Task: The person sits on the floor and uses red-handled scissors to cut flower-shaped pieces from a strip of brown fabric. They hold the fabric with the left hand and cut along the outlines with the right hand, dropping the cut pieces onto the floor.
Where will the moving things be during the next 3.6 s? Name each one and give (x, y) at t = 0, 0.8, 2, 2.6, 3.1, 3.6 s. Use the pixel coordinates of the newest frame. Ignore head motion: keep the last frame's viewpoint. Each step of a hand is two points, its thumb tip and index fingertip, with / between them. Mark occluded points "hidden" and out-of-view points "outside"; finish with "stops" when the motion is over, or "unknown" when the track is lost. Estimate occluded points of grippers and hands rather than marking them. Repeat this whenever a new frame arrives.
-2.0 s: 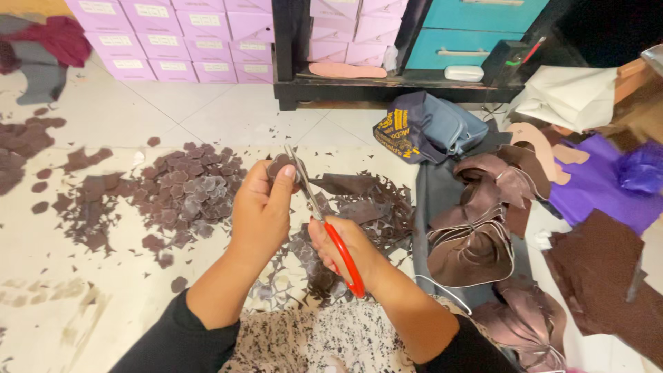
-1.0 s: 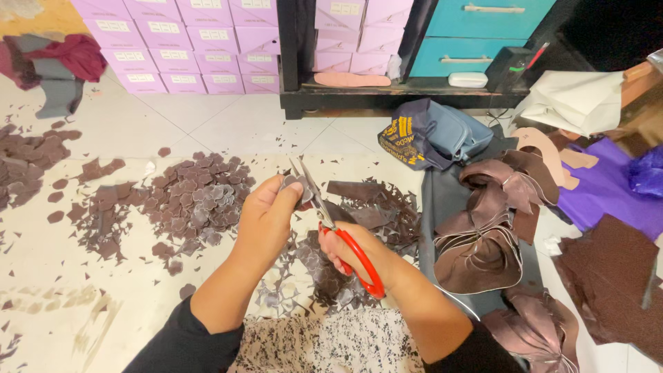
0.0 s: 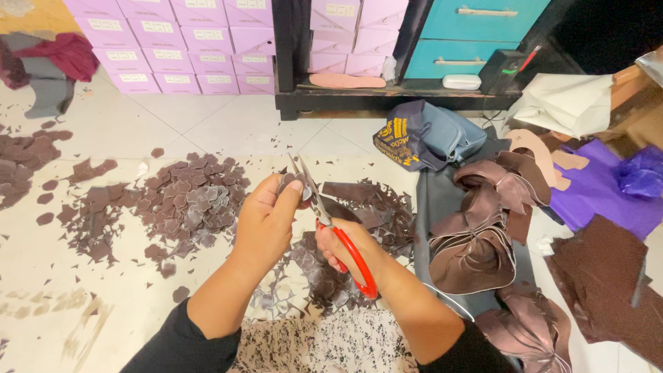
red-handled scissors: (330, 226) (332, 222) (328, 223) (325, 225) (359, 206) (344, 204)
left hand: (297, 186)/(306, 193) (297, 186)/(310, 191) (294, 185)/(303, 190) (284, 178)/(294, 184) (292, 181)/(302, 184) (304, 193)/(310, 202)
right hand: (322, 229)/(323, 246) (320, 223)/(328, 245) (316, 224)/(323, 246) (313, 226)/(325, 251) (324, 218)/(348, 203) (329, 218)/(337, 198)

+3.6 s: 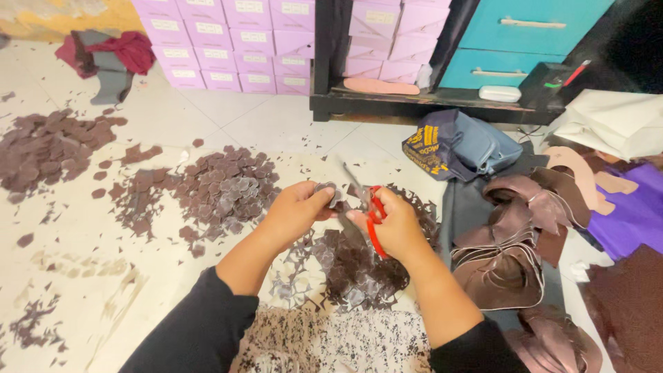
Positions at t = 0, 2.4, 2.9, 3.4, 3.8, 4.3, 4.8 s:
red-handled scissors: (368, 205) (389, 197) (385, 200) (387, 198) (420, 188) (403, 191) (399, 194)
brown fabric strip with flower outlines: hidden (362, 228) (362, 228) (362, 228) (369, 218) (345, 200) (330, 178)
right hand: (352, 217)/(361, 198) (374, 214)/(381, 210) (369, 213)/(376, 208) (371, 212)/(378, 208) (388, 202)/(397, 195) (366, 205)/(380, 206) (365, 206)/(379, 204)

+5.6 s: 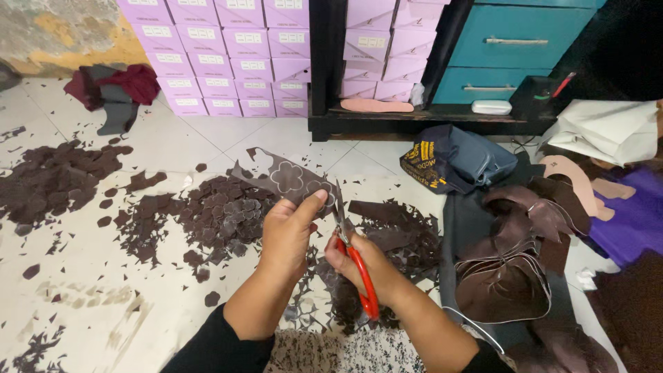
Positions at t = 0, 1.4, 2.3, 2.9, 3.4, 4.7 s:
right hand: (327, 253)/(330, 256) (335, 238)/(336, 259) (335, 241)/(347, 260) (338, 240)/(348, 259) (339, 241)/(350, 261) (340, 233)/(343, 250)

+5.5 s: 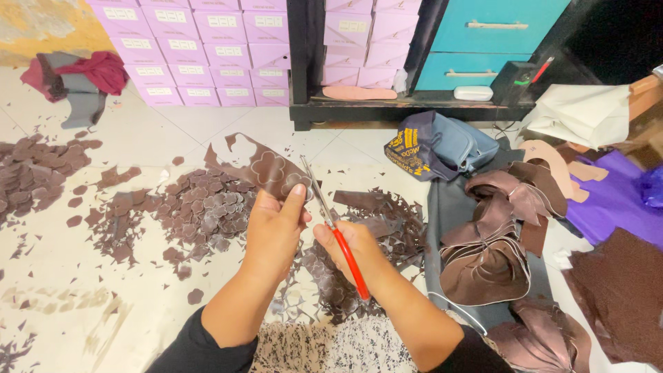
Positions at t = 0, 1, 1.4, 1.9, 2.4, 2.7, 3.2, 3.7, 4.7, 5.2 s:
brown fabric strip with flower outlines: (267, 169) (284, 154) (285, 155) (288, 150) (297, 146) (309, 148) stops
left hand: (302, 188)/(297, 172) (304, 189)/(310, 190) (303, 189)/(311, 189) (300, 188)/(308, 188) (306, 184)/(311, 183) (314, 188)/(318, 193) (303, 186)/(306, 189) stops
right hand: (318, 229)/(332, 251) (320, 229)/(322, 245) (322, 226)/(326, 244) (323, 228)/(332, 249) (325, 228)/(330, 246) (332, 225)/(333, 244) (326, 229)/(334, 250) (325, 230)/(331, 247) stops

